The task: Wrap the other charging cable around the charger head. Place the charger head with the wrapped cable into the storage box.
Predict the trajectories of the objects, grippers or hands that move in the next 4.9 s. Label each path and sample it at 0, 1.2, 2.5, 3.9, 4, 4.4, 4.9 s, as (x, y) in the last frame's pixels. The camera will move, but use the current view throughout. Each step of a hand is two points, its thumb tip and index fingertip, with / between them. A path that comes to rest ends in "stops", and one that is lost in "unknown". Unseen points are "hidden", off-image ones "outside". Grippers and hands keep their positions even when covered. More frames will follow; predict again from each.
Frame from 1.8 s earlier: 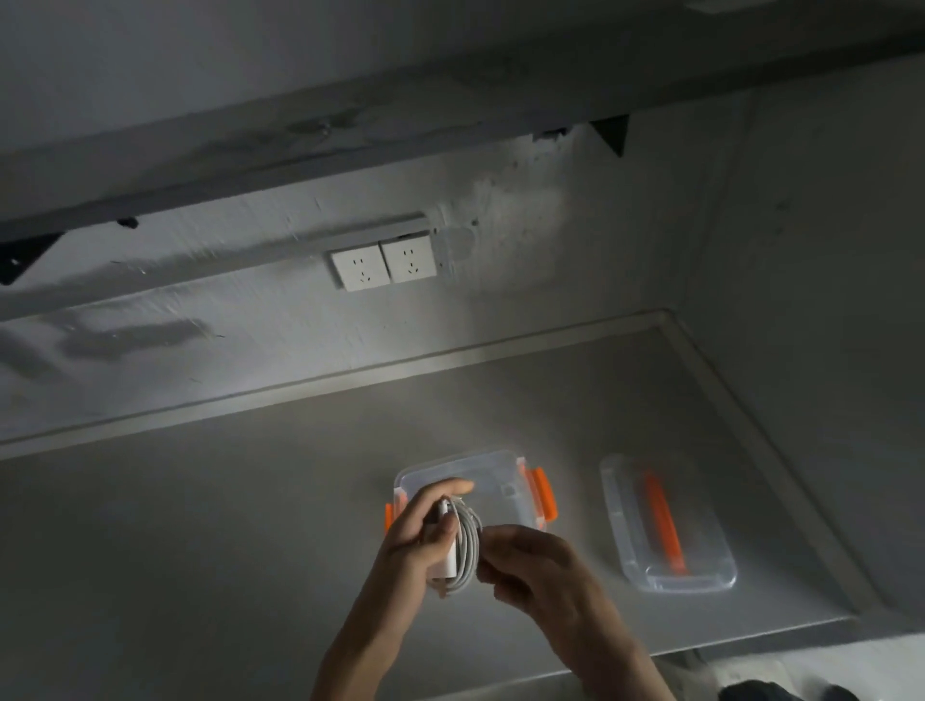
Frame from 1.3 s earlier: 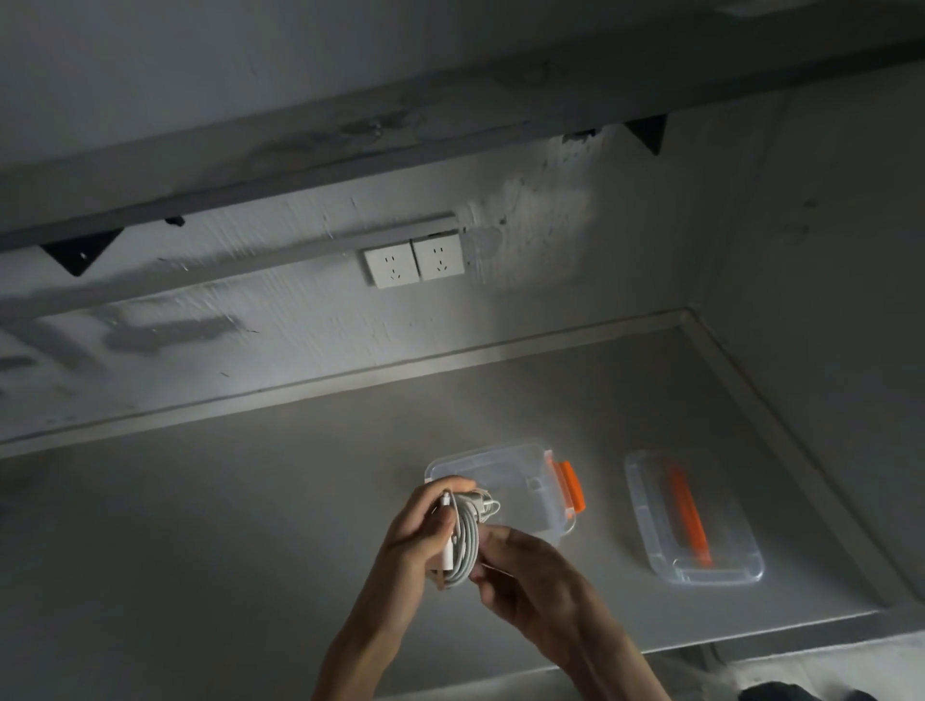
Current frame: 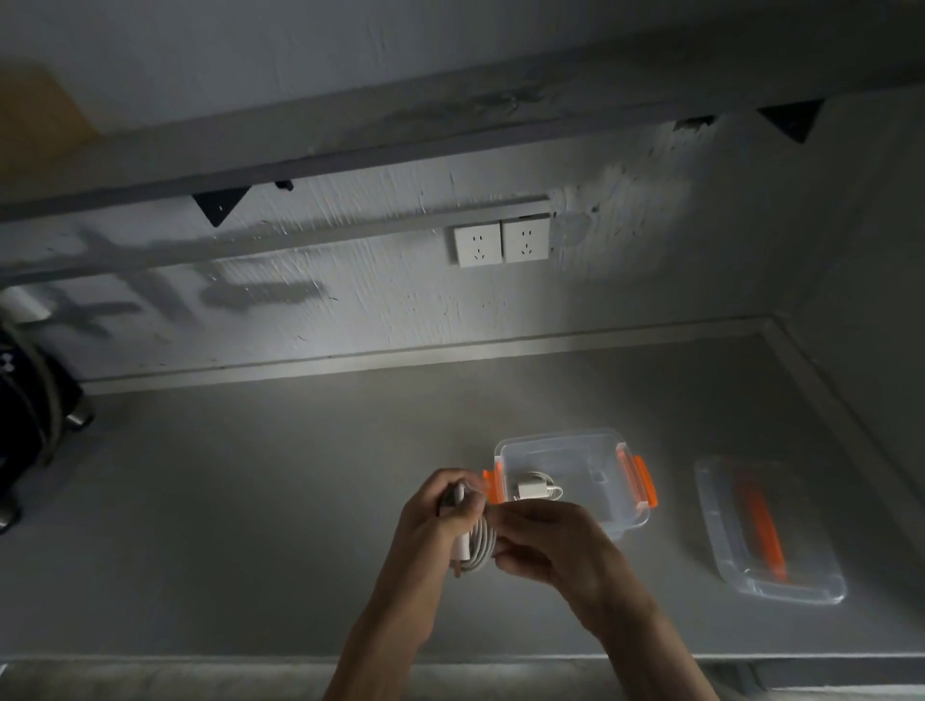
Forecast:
white charger with coiled cable: (470, 532) (447, 478) (418, 502) (579, 465) (572, 475) (580, 476) (581, 483)
left hand: (483, 501)/(490, 493) (442, 456)/(440, 424) (406, 493)/(420, 486) (504, 471)/(475, 457) (509, 483)/(480, 463) (513, 491)/(494, 451) (512, 493)/(496, 457)
right hand: (488, 512)/(477, 520) (457, 500)/(447, 474) (447, 499)/(432, 491) (590, 462)/(587, 461) (576, 468)/(578, 468) (592, 475)/(583, 471) (577, 475)/(597, 473)

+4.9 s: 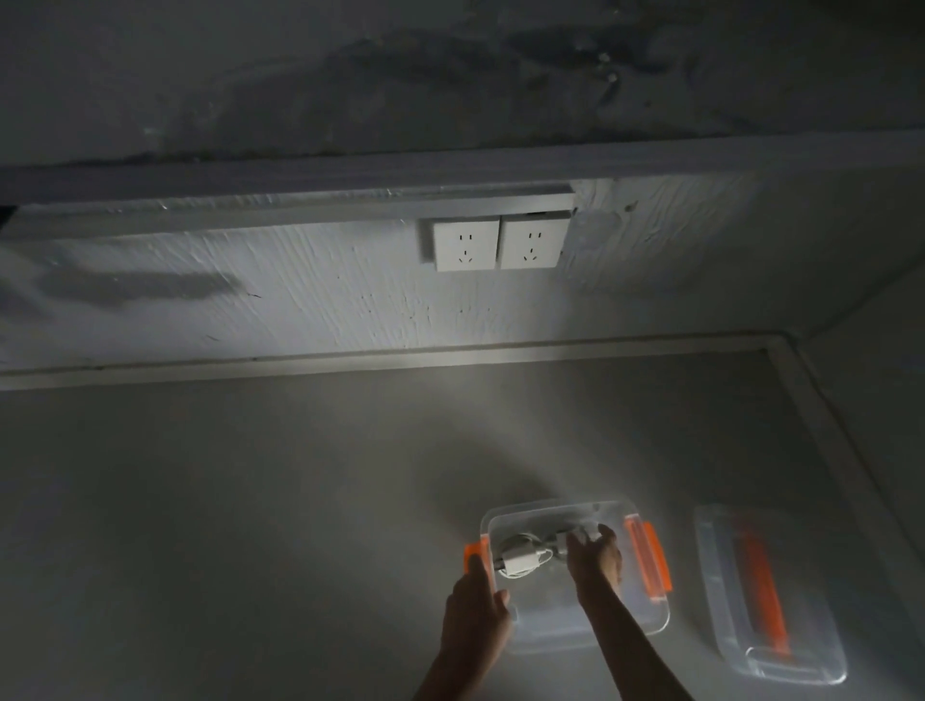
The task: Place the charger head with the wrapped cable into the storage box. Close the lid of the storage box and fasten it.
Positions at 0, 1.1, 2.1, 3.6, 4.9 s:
clear plastic lid with orange handle: (766, 594) (762, 594) (760, 517) (547, 536) (543, 532)
left hand: (504, 591)/(482, 533) (750, 573)/(739, 552) (759, 561)/(704, 517) (479, 556)/(469, 511) (501, 545)/(443, 524)
right hand: (572, 538)/(593, 530) (855, 596)/(835, 578) (820, 607)/(826, 597) (644, 560)/(641, 520) (611, 546)/(643, 497)

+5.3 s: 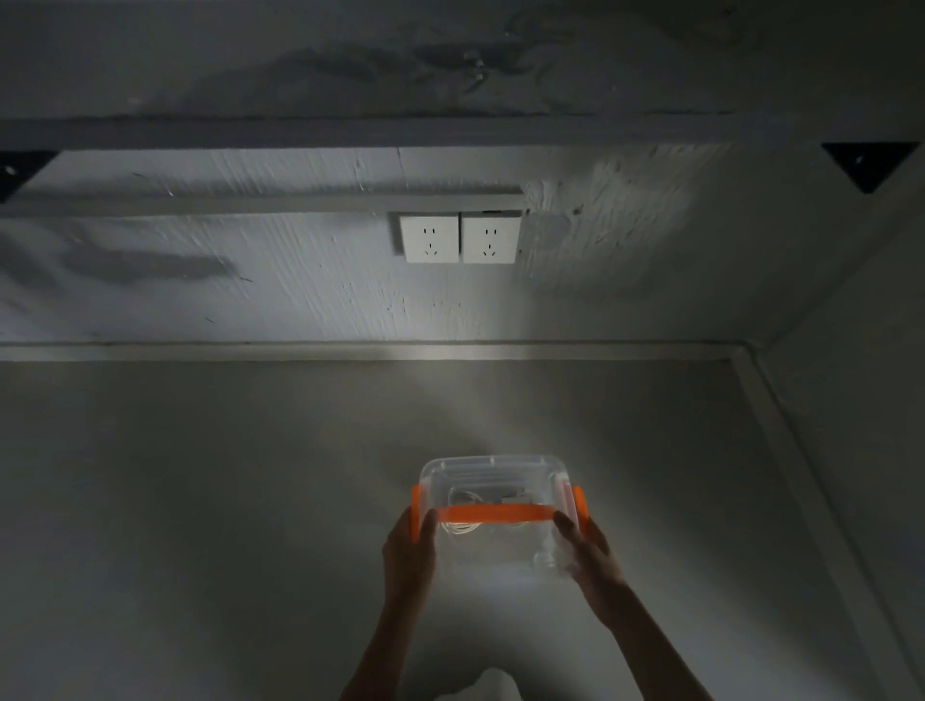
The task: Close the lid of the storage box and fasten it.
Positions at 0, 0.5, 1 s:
left hand: (435, 511)/(428, 505) (430, 513)/(420, 487) (462, 523)/(408, 497)
right hand: (552, 515)/(552, 498) (552, 507)/(573, 505) (569, 548)/(583, 504)

